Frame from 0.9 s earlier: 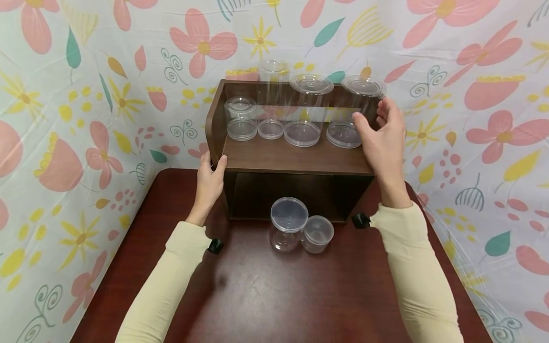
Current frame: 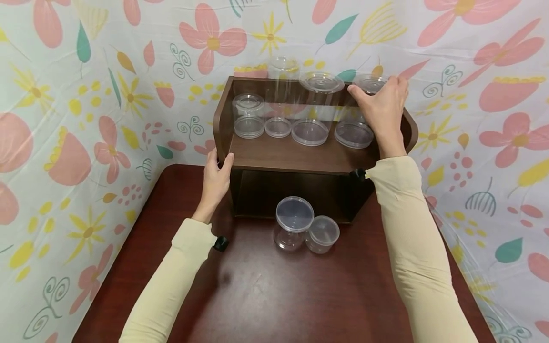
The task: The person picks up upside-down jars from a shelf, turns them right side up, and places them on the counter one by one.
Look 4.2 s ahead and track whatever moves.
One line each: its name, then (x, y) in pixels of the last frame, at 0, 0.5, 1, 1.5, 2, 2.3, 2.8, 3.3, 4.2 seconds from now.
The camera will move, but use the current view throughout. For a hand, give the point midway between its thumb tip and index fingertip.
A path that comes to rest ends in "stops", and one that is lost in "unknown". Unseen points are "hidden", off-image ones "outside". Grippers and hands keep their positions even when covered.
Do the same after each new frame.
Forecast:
wide clear plastic jar with lid: (362, 111) (361, 113) (366, 110) (366, 120) (363, 132) (362, 146) (363, 166) (359, 183) (330, 198)
left hand: (237, 150) (238, 149) (238, 149) (238, 150) (239, 150) (239, 150) (239, 151) (232, 151) (265, 183)
right hand: (376, 81) (372, 85) (377, 85) (388, 95) (408, 106) (414, 122) (416, 147) (410, 168) (376, 185)

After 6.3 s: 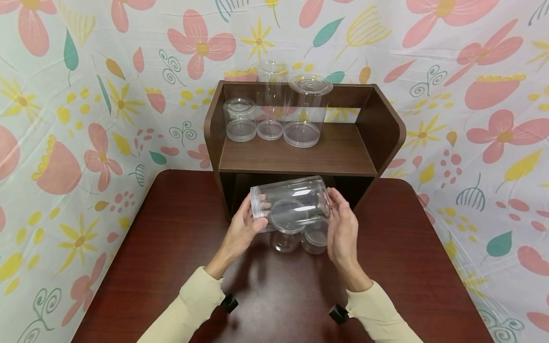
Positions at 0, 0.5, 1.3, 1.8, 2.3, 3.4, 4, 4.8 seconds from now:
wide clear plastic jar with lid: (290, 204) (270, 198) (244, 197) (233, 199) (233, 201) (246, 219) (250, 218) (251, 218)
left hand: (274, 205) (249, 196) (222, 192) (218, 189) (226, 188) (250, 209) (256, 208) (260, 208)
right hand: (346, 193) (396, 178) (385, 161) (383, 164) stops

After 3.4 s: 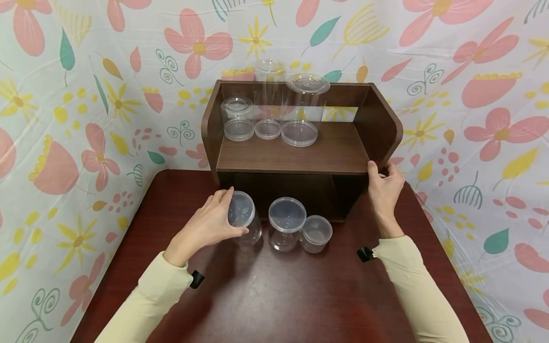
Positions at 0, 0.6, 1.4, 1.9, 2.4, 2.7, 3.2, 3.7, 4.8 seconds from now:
left hand: (248, 208) (254, 207) (258, 207) (260, 207) (263, 209) (264, 211) (264, 216) (265, 217) (262, 132)

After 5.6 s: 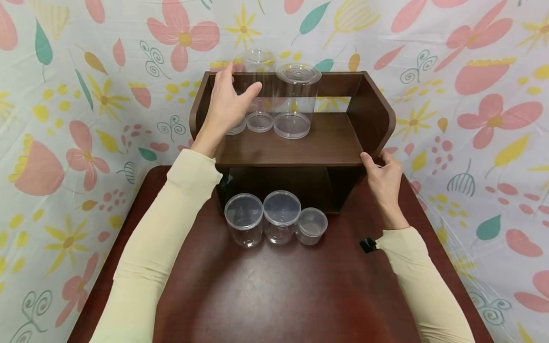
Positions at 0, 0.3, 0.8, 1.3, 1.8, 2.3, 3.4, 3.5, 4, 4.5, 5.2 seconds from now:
tall narrow clear plastic jar with lid: (259, 91) (259, 91) (259, 90) (260, 91) (258, 92) (245, 81) (228, 131) (226, 136) (230, 156) (243, 173) (259, 181)
left hand: (255, 70) (258, 55) (262, 50) (265, 50) (265, 51) (243, 36) (199, 97) (197, 104) (199, 128) (216, 146) (235, 155)

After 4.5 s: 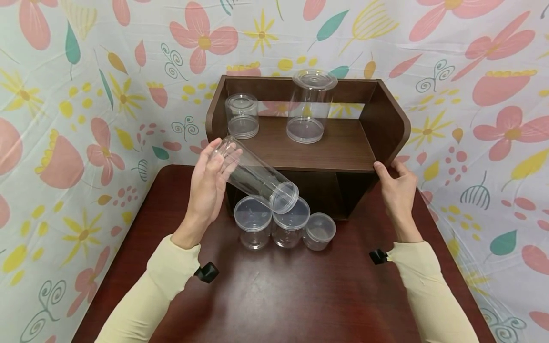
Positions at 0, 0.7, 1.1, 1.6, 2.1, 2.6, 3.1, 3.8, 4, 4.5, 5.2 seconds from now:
tall narrow clear plastic jar with lid: (255, 175) (270, 184) (276, 184) (286, 188) (296, 194) (300, 197) (304, 199) (324, 195) (335, 193) (360, 188) (390, 187)
left hand: (230, 147) (248, 157) (254, 160) (264, 163) (272, 169) (274, 172) (276, 176) (249, 172) (240, 171) (218, 161) (229, 149)
right hand: (387, 163) (391, 166) (376, 184) (341, 204) (328, 212) (327, 212) (332, 214) (358, 204) (370, 201) (399, 195) (436, 186)

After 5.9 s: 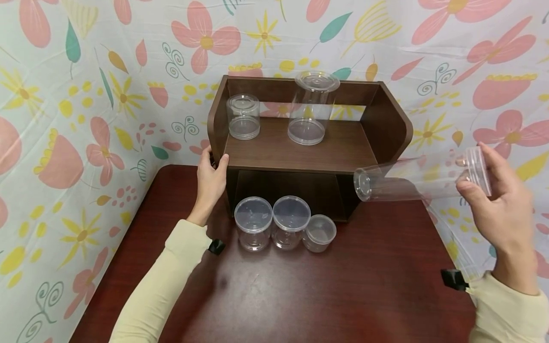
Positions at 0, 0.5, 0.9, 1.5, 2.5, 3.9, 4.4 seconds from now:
tall narrow clear plastic jar with lid: (422, 177) (419, 181) (399, 192) (379, 208) (359, 221) (356, 224) (355, 224)
right hand: (476, 162) (460, 165) (426, 179) (396, 194) (372, 209) (368, 213) (380, 195)

